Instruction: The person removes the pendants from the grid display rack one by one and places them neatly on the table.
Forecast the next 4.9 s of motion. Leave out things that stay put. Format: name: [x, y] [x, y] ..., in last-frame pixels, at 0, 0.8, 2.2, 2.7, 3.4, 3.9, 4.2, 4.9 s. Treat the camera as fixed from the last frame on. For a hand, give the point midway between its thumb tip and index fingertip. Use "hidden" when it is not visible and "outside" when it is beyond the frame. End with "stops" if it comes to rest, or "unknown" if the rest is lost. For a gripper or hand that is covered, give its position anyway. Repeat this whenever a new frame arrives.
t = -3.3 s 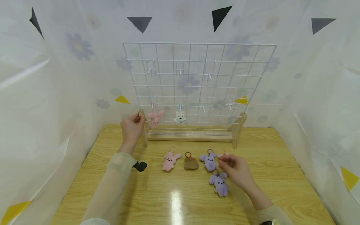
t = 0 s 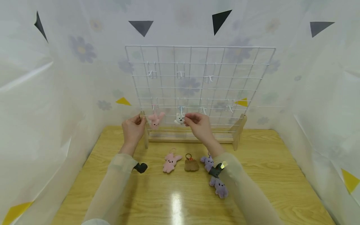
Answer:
white plush bear pendant: [181, 119] [181, 119] [180, 121] [180, 124] [180, 127] [182, 131] [184, 135] [193, 146]
right hand: [186, 117] [184, 111] [183, 113] [183, 115] [183, 118] [185, 122] [188, 127] [197, 137]

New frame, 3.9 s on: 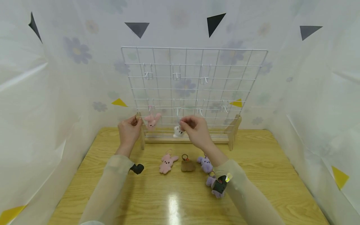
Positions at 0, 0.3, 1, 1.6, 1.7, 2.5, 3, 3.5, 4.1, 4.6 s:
white plush bear pendant: [178, 131] [180, 136] [189, 146] [193, 157] [193, 159] [196, 171] [199, 180] [201, 188] [199, 196] [196, 194]
right hand: [181, 123] [184, 127] [193, 138] [198, 149] [198, 152] [202, 165] [204, 173] [206, 183] [204, 190] [199, 185]

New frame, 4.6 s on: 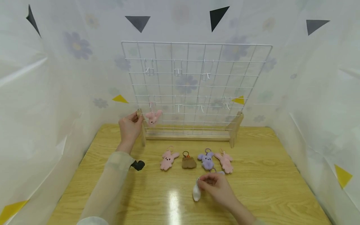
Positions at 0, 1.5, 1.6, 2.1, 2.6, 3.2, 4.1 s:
white plush bear pendant: [197, 192] [192, 180] stops
right hand: [200, 183] [193, 168] [193, 167] [188, 153] [181, 143] [175, 132] [161, 119]

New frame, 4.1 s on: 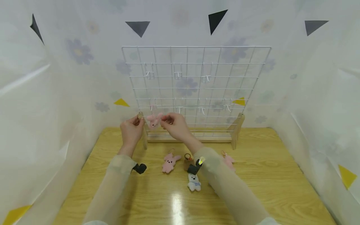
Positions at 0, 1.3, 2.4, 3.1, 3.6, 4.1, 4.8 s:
right hand: [162, 121] [156, 112] [154, 110] [154, 109] [153, 108] [153, 110] [151, 112]

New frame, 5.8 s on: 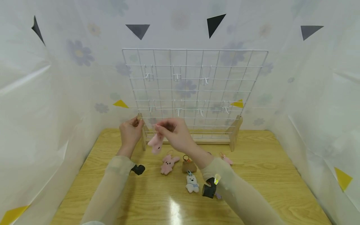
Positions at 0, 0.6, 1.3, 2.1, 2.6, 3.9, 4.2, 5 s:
pink plush bunny pendant: [156, 144] [164, 154] [166, 166] [166, 177] [167, 188] [166, 200] [166, 197] [164, 191]
right hand: [156, 128] [165, 139] [167, 153] [167, 166] [167, 177] [167, 188] [167, 182] [165, 172]

